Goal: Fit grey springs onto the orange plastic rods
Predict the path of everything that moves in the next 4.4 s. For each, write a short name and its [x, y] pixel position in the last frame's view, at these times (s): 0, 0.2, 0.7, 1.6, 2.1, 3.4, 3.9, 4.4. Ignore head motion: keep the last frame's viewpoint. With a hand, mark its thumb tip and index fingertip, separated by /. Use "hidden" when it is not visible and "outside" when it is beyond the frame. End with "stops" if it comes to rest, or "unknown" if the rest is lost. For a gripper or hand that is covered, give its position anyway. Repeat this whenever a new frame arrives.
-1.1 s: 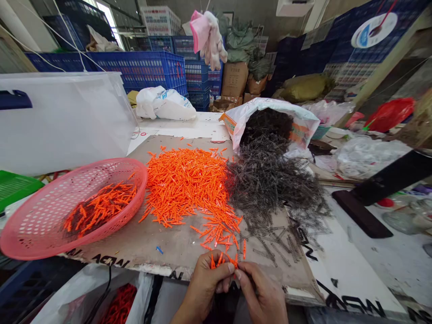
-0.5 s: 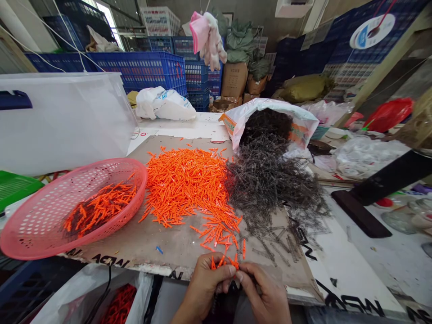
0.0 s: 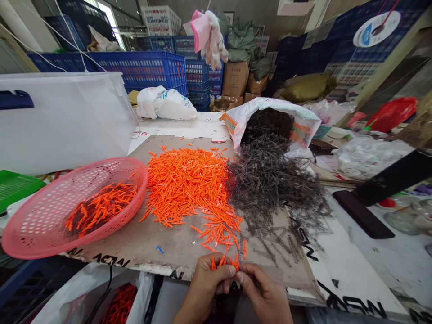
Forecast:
bunch of orange rods with springs: [225, 264] [225, 264] [223, 260] [221, 275] [103, 217] hidden hidden hidden
left hand: [236, 267]/[232, 278] [235, 267]/[232, 279] [231, 265]/[228, 276] [230, 277]/[225, 287] [130, 211]/[126, 219] [225, 258]/[231, 258] [229, 253]/[230, 258] [246, 265]/[247, 251]
right hand: [239, 274]/[235, 278] [237, 276]/[234, 281] [235, 271]/[231, 277] [232, 282]/[229, 304] [264, 270]/[264, 260] [262, 242]/[260, 241] [259, 249]/[256, 252] [258, 252]/[256, 247]

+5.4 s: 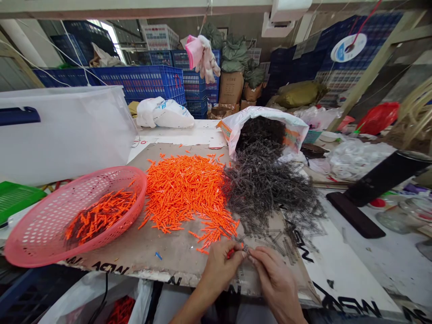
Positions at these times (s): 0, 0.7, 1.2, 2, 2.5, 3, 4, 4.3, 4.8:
small bunch of orange plastic rods: [231, 254] hidden hidden hidden hidden [225, 253] [230, 261] [229, 262] [227, 287]
grey spring: hidden hidden hidden [245, 247] [240, 254] [236, 261] [237, 257] [236, 256] [238, 273]
left hand: [242, 253]/[246, 262] [242, 243]/[244, 244] [238, 236]/[239, 242] [236, 241]/[236, 243] [229, 238]/[226, 244] [226, 242]/[225, 233] [229, 263]/[229, 263] [231, 266]/[228, 264] [229, 277]/[231, 276]
right hand: [254, 259]/[246, 256] [249, 246]/[245, 250] [245, 237]/[245, 248] [245, 247]/[244, 260] [254, 249]/[250, 246] [240, 265]/[237, 264] [236, 267]/[234, 267] [235, 267]/[233, 265] [235, 271]/[233, 271]

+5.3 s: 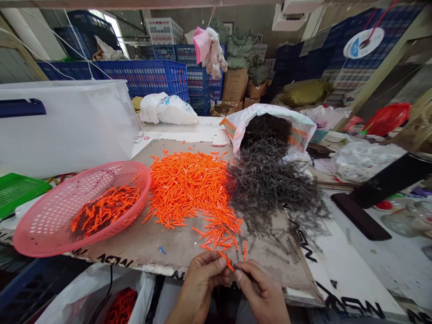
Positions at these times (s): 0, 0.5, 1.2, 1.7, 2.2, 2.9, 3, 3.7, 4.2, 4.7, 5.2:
small bunch of orange plastic rods: [227, 261] [226, 259] [228, 259] [227, 260] [228, 270] [227, 267] [227, 267] [227, 271] [228, 268] [227, 270] [229, 272]
left hand: [228, 259]/[226, 262] [231, 261]/[227, 263] [231, 263]/[229, 263] [231, 261]/[229, 265] [232, 267]/[229, 276] [232, 270]/[229, 275] [233, 271]/[229, 276] [230, 269]/[228, 276] [232, 274]/[231, 283] [231, 272]/[227, 277] [232, 275]/[228, 280]
right hand: [236, 273]/[230, 275] [237, 275]/[231, 274] [237, 275]/[233, 270] [234, 273]/[231, 271] [233, 274]/[231, 291] [232, 276]/[230, 288] [233, 277]/[230, 287] [232, 275]/[231, 288] [237, 281]/[231, 291] [231, 281]/[231, 291] [232, 281]/[232, 291]

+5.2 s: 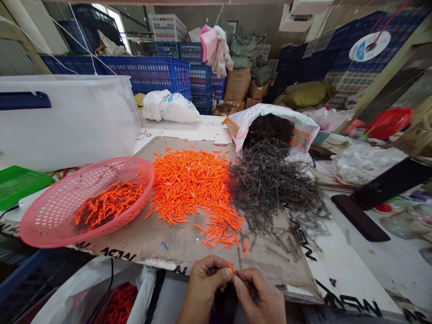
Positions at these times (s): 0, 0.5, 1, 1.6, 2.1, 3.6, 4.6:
small bunch of orange plastic rods: [231, 267] [229, 269] [219, 243] [227, 252] [235, 259] [226, 255] [230, 262]
left hand: [234, 270]/[230, 274] [231, 266]/[227, 269] [229, 245]/[229, 245] [237, 240]/[243, 245] [244, 255]/[238, 261] [234, 256]/[234, 264] [234, 257]/[231, 268]
right hand: [234, 276]/[233, 285] [236, 275]/[229, 292] [243, 255]/[243, 262] [249, 260]/[248, 268] [245, 251]/[243, 251] [241, 260]/[236, 262] [238, 262]/[234, 281]

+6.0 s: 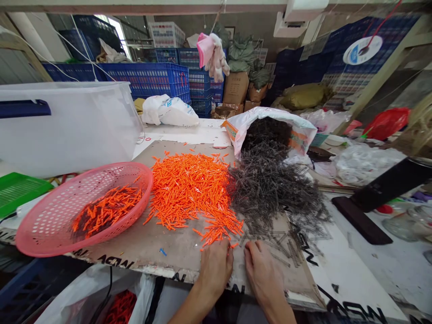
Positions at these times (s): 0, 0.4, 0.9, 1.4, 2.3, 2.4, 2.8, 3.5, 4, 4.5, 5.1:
small bunch of orange plastic rods: hidden [218, 262] [213, 253] [214, 256] [221, 262] [219, 259] stops
left hand: [228, 248]/[232, 253] [220, 261]/[224, 267] [225, 253]/[226, 253] [227, 256]/[227, 260] [235, 265]/[233, 269] [233, 261]/[231, 265] [238, 260]/[233, 265] [237, 260]/[232, 263] [237, 262]/[232, 263] [235, 257]/[232, 266] [237, 257]/[233, 267]
right hand: [248, 249]/[245, 253] [242, 245]/[237, 242] [244, 266]/[240, 259] [241, 263]/[239, 258] [250, 255]/[249, 243] [246, 257]/[245, 247] [239, 262]/[236, 261] [249, 257]/[247, 255] [240, 268]/[233, 275] [245, 265]/[239, 266] [250, 258]/[246, 250]

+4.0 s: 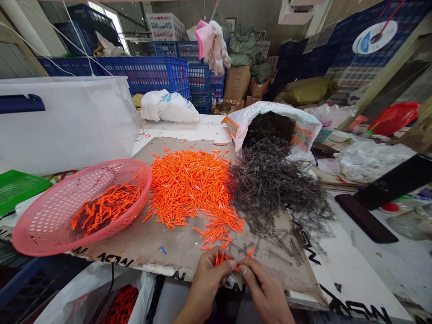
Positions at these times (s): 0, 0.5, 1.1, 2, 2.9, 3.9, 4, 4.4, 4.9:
left hand: [237, 262]/[232, 262] [236, 256]/[232, 265] [237, 257]/[234, 266] [237, 258]/[235, 266] [238, 259]/[237, 267] stops
right hand: [241, 267]/[233, 274] [245, 264]/[239, 265] [251, 257]/[246, 249] [252, 257]/[247, 254] [250, 257]/[244, 252] stops

